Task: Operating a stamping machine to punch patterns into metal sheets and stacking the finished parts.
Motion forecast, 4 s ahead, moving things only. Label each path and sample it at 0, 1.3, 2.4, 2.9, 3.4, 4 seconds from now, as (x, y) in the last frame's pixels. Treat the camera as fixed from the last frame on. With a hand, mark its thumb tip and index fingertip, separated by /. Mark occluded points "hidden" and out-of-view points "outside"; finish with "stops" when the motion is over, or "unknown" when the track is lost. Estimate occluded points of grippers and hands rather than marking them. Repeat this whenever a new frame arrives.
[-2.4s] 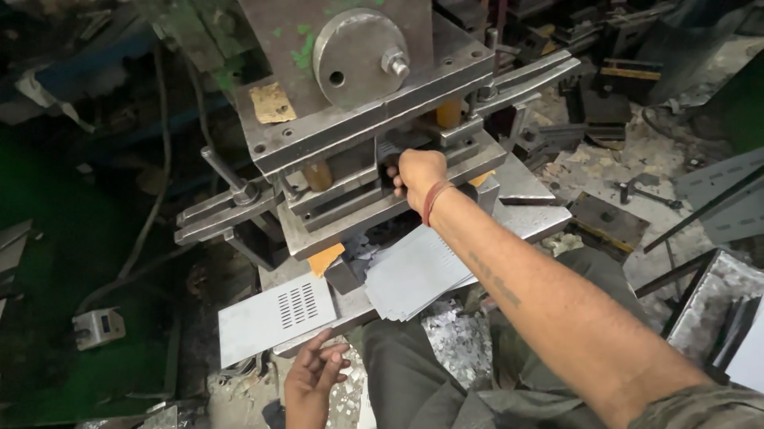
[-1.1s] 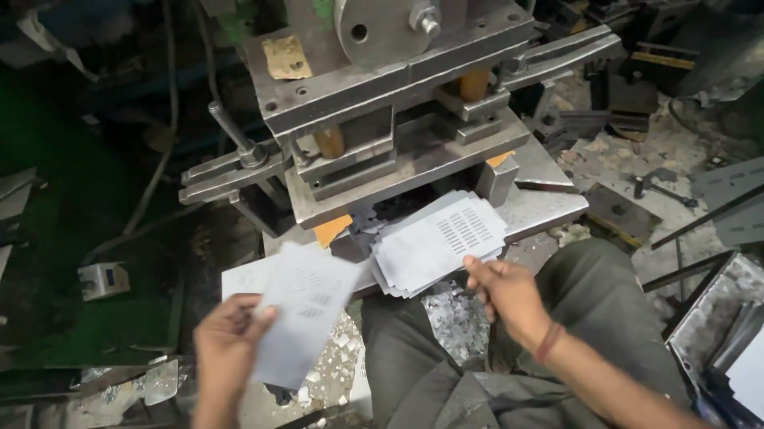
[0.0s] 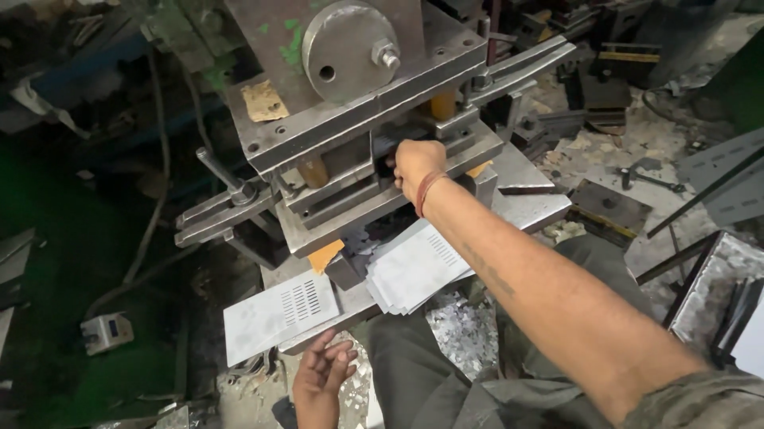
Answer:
slotted metal sheet: (400, 143) (393, 189) (417, 265) stops
slotted metal sheet: (281, 316) (276, 342) (401, 150) (404, 138) (398, 139) (397, 143)
left hand: (343, 359)/(332, 335) (263, 349)/(252, 339) (336, 342)/(327, 315) (337, 365)/(331, 342) (321, 341)/(317, 321) (302, 341)/(275, 281)
right hand: (410, 153)/(397, 154) (420, 193)/(417, 197) (409, 164)/(402, 162) (420, 156)/(404, 151) (403, 156)/(388, 156) (407, 153)/(394, 158)

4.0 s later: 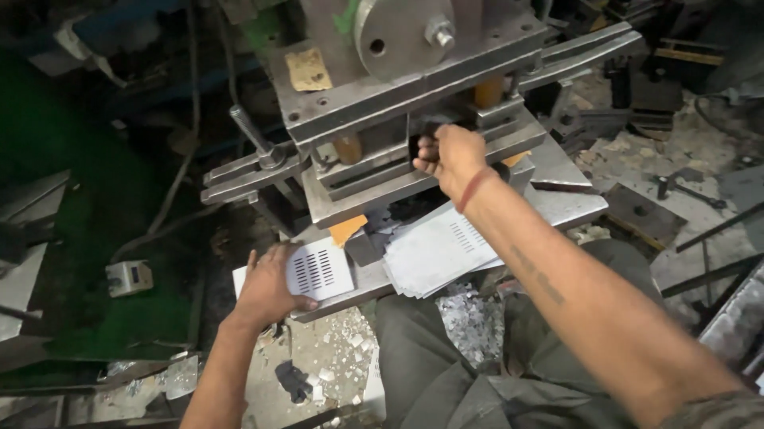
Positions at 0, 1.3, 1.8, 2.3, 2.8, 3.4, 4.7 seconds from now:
slotted metal sheet: (434, 122) (439, 253) (439, 253) (439, 253) (439, 253) hidden hidden
slotted metal sheet: (298, 273) (451, 120) (450, 116) (429, 129) (438, 125) (449, 249) (449, 249)
slotted metal sheet: hidden (298, 285) (298, 285) (296, 283) (286, 305) (391, 301) (430, 126)
left hand: (316, 310)/(295, 249) (359, 305)/(352, 276) (360, 318)/(352, 292) (319, 310)/(297, 255) (275, 301)/(264, 287) (371, 285)/(364, 270) (338, 308)/(331, 282)
right hand: (444, 133)/(429, 137) (451, 141)/(448, 134) (447, 137)/(435, 137) (439, 140)/(425, 142) (440, 139)/(425, 134) (443, 301)/(436, 299) (434, 144)/(419, 140)

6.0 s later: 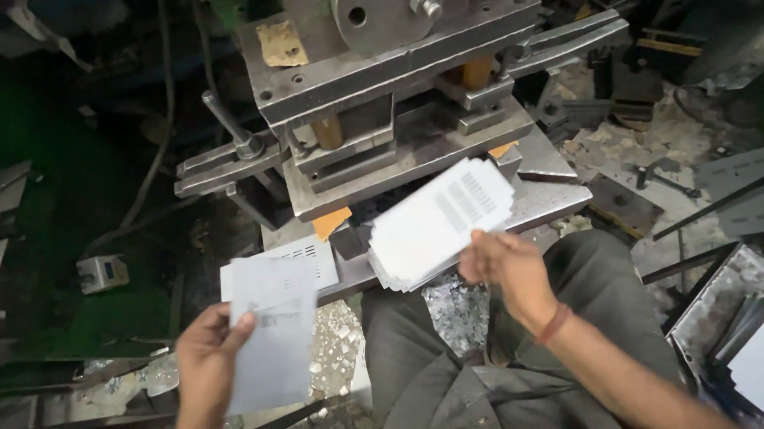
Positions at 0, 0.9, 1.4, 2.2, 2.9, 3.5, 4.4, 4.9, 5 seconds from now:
slotted metal sheet: (442, 222) (424, 245) (424, 245) (424, 245) hidden hidden hidden hidden hidden
slotted metal sheet: (272, 331) (425, 111) (424, 109) (416, 115) (434, 238) (424, 247) stops
slotted metal sheet: (292, 253) (292, 253) (292, 253) (272, 270) (317, 318) (425, 142) (417, 114) (420, 121) (404, 156)
slotted metal sheet: hidden hidden hidden hidden (262, 282) (262, 282) (262, 282) (278, 277) (271, 277)
left hand: (249, 321)/(251, 310) (339, 306)/(333, 277) (338, 312)/(332, 283) (296, 308)/(269, 243) (296, 307)/(295, 302) (322, 281)/(316, 251) (310, 298)/(283, 238) (301, 312)/(279, 234) (299, 311)/(268, 235)
right hand: (478, 236)/(469, 250) (432, 130)/(421, 114) (427, 127)/(410, 124) (422, 126)/(408, 132) (468, 265)/(468, 283) (452, 146)/(444, 140) (426, 129)/(411, 127) (428, 125)/(414, 132) (437, 157)/(434, 159)

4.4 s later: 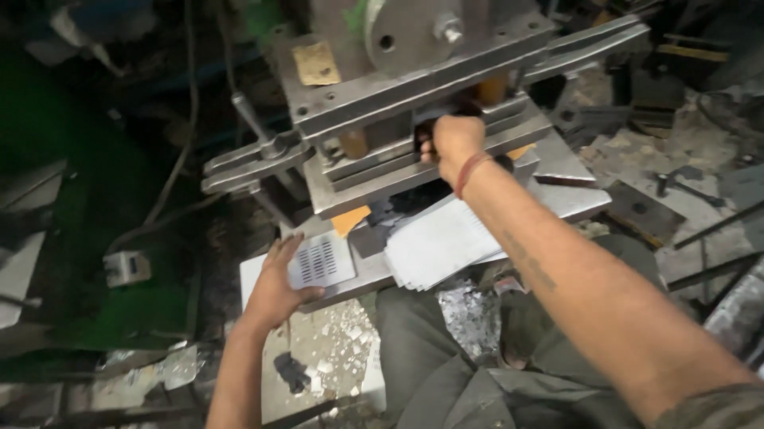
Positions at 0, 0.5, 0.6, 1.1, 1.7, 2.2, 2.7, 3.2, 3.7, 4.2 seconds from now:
slotted metal sheet: (439, 113) (443, 118) (430, 149) (460, 241) (460, 241) (460, 241) (460, 241) (460, 241) (460, 241) hidden
slotted metal sheet: (298, 268) (302, 268) (296, 267) (374, 292) (444, 191) (450, 109) (442, 108) (433, 117) (433, 118) (454, 239)
left hand: (327, 294)/(302, 235) (318, 307)/(298, 232) (316, 306)/(288, 232) (346, 285)/(342, 267) (346, 289)/(336, 258) (353, 320)/(344, 291) (345, 321)/(338, 292) (319, 299)/(300, 244) (322, 297)/(304, 239) (305, 287)/(283, 228)
right hand: (444, 131)/(429, 129) (447, 127)/(433, 133) (455, 158)/(452, 159) (426, 304)/(421, 283) (485, 192)/(474, 195) (451, 136)/(438, 128) (443, 126)/(427, 127) (440, 134)/(424, 133) (445, 122)/(432, 130) (488, 251)/(490, 268)

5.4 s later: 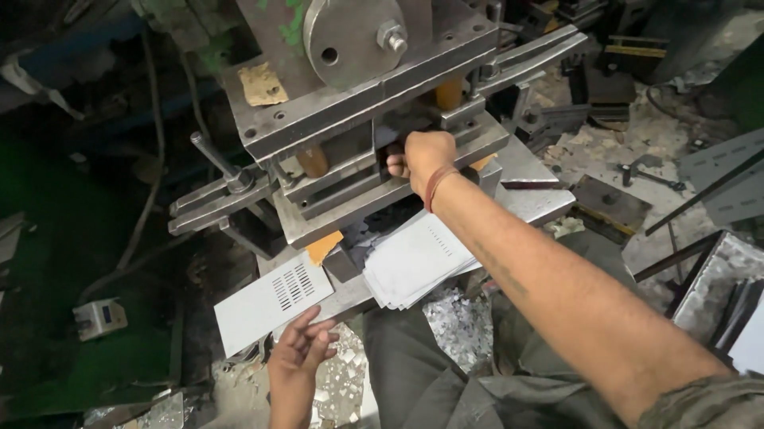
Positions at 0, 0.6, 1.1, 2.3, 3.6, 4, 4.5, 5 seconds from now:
slotted metal sheet: (401, 129) (396, 134) (394, 137) (419, 255) (419, 255) (419, 255) hidden hidden
slotted metal sheet: (273, 302) (273, 302) (265, 292) (408, 145) (393, 135) (390, 134) (405, 260) (405, 260)
slotted metal sheet: hidden hidden hidden (280, 294) (261, 318) (274, 350) (355, 313) (405, 166)
left hand: (325, 339)/(317, 310) (301, 314)/(271, 258) (298, 319)/(263, 267) (308, 311)/(288, 269) (245, 307)/(238, 292) (254, 338)/(247, 321) (329, 296)/(326, 278) (285, 287)/(272, 265)
right hand: (415, 146)/(399, 144) (407, 144)/(392, 149) (408, 140)/(394, 147) (425, 153)/(416, 152) (409, 149)/(394, 150) (408, 138)/(395, 141) (434, 305)/(436, 312) (434, 162)/(433, 170)

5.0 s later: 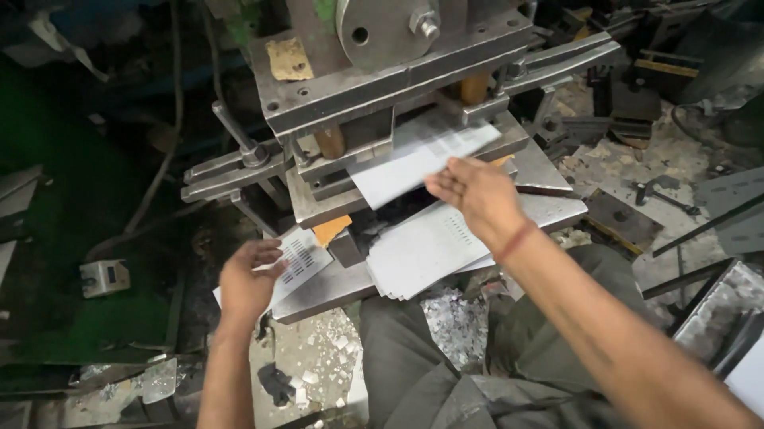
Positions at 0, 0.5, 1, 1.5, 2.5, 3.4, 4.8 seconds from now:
slotted metal sheet: (423, 158) (421, 118) (423, 121) (408, 163) (470, 225) stops
slotted metal sheet: (279, 269) (272, 270) (276, 288) (250, 308) (403, 286) (404, 262) (432, 108)
left hand: (288, 266)/(277, 243) (307, 285)/(284, 243) (277, 271)/(265, 248) (218, 291)/(218, 280) (417, 294)/(407, 268) (372, 300)/(368, 269) (368, 301)/(379, 292)
right hand: (452, 158)/(450, 165) (426, 137)/(414, 138) (429, 136)/(414, 141) (442, 170)/(437, 173) (440, 268)/(437, 263) (456, 262)/(453, 273) (424, 143)/(411, 140)

